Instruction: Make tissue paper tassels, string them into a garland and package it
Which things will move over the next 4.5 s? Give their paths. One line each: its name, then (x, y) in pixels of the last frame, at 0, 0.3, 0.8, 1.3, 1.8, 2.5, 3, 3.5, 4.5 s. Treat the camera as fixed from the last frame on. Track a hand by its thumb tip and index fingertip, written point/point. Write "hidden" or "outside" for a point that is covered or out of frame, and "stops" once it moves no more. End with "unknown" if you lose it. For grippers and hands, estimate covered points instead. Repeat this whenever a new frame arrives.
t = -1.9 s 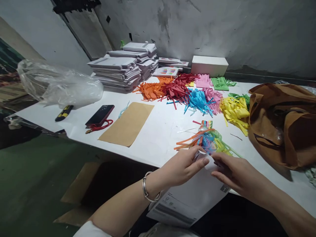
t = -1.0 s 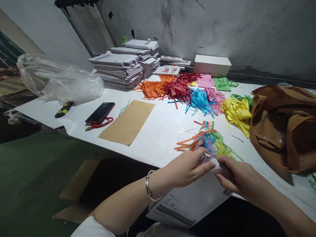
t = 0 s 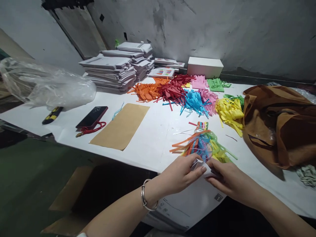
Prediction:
left hand: (207, 168)/(203, 169) (205, 166)/(202, 168) (208, 166)/(203, 169) (208, 165)/(203, 168) (206, 165)/(204, 166) (206, 164)/(204, 167) (206, 164)/(204, 167) (211, 165)/(206, 168) (211, 172)/(209, 170)
right hand: (210, 177)/(211, 177) (212, 179)/(201, 165) (211, 176)/(203, 170) (209, 174)/(207, 174) (211, 180)/(201, 163) (211, 178)/(203, 164) (213, 175)/(206, 165) (214, 177)/(211, 175) (211, 180)/(216, 182)

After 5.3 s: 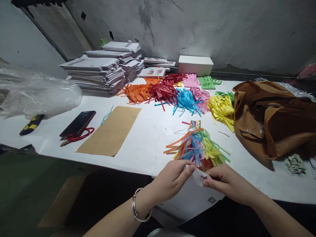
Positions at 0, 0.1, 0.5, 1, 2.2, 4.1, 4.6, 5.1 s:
white printed tassel bunting package: (187, 201) (187, 202) (186, 203) (184, 203) (180, 203) (151, 210) (63, 221) (67, 211)
brown sheet of clear round stickers: (111, 130) (111, 130) (111, 130) (111, 130) (111, 130) (111, 130) (109, 134) (107, 153)
left hand: (196, 167)/(198, 174) (195, 167)/(198, 175) (196, 171)/(199, 176) (189, 172)/(194, 178) (191, 173)/(192, 178) (141, 193)/(154, 186) (71, 177)/(80, 186) (87, 173)/(103, 175)
right hand: (200, 182)/(217, 190) (201, 184)/(218, 193) (200, 185)/(217, 192) (199, 187)/(216, 195) (195, 179)/(204, 187) unknown

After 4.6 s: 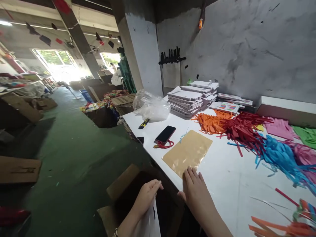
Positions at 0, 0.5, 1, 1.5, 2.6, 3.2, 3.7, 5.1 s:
white printed tassel bunting package: (150, 223) (157, 216) (161, 226) (161, 226) outside hidden hidden outside
brown sheet of clear round stickers: (189, 154) (189, 173) (190, 174) (194, 173) (250, 210) stops
left hand: (163, 180)/(161, 192) (175, 187)/(179, 195) (176, 193)/(179, 207) (181, 197)/(185, 203) (169, 190)/(168, 195) outside outside unknown
right hand: (183, 191)/(184, 174) (191, 209)/(188, 199) (183, 199)/(180, 196) (185, 192)/(181, 191) (190, 236)/(201, 200) unknown

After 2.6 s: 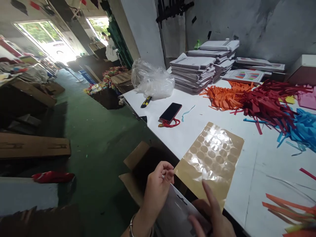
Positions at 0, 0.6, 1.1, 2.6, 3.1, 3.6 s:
white printed tassel bunting package: (179, 215) hidden hidden outside (269, 181) (249, 166)
multicolored tassel garland bundle: (291, 216) (291, 216) (291, 216) (291, 216) (291, 216) outside
left hand: (175, 171)/(175, 173) outside unknown

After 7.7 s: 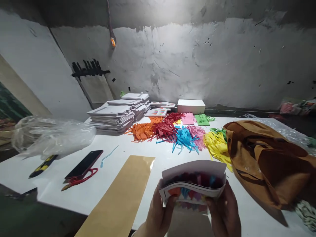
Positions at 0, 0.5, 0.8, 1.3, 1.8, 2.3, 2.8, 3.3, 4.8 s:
white printed tassel bunting package: (193, 190) (193, 186) (193, 183) (196, 187) (196, 190) (195, 191) (193, 192) (187, 192) (191, 197)
left hand: (168, 198)/(160, 176) (166, 180)/(167, 166) (164, 173)/(169, 162) (174, 172)/(177, 163) (181, 176)/(188, 173) (187, 190)/(191, 182) (190, 190)/(191, 173) (186, 182)/(190, 171) (187, 185)/(180, 157)
right hand: (209, 199)/(223, 179) (215, 195)/(218, 178) (214, 201)/(218, 182) (218, 179)/(223, 166) (210, 181)/(206, 172) (217, 187)/(207, 181) (220, 186)/(204, 172) (202, 192)/(192, 169) (197, 185)/(183, 179)

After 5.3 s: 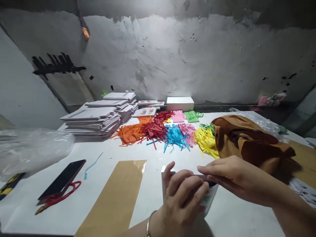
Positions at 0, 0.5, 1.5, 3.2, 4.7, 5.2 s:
white printed tassel bunting package: (197, 196) (199, 193) (192, 208) outside outside outside
brown sheet of clear round stickers: (116, 199) (116, 199) (116, 199) (98, 220) (113, 211) (112, 212)
left hand: (194, 188)/(204, 186) (201, 185)/(210, 183) (183, 180)/(191, 176) outside outside outside

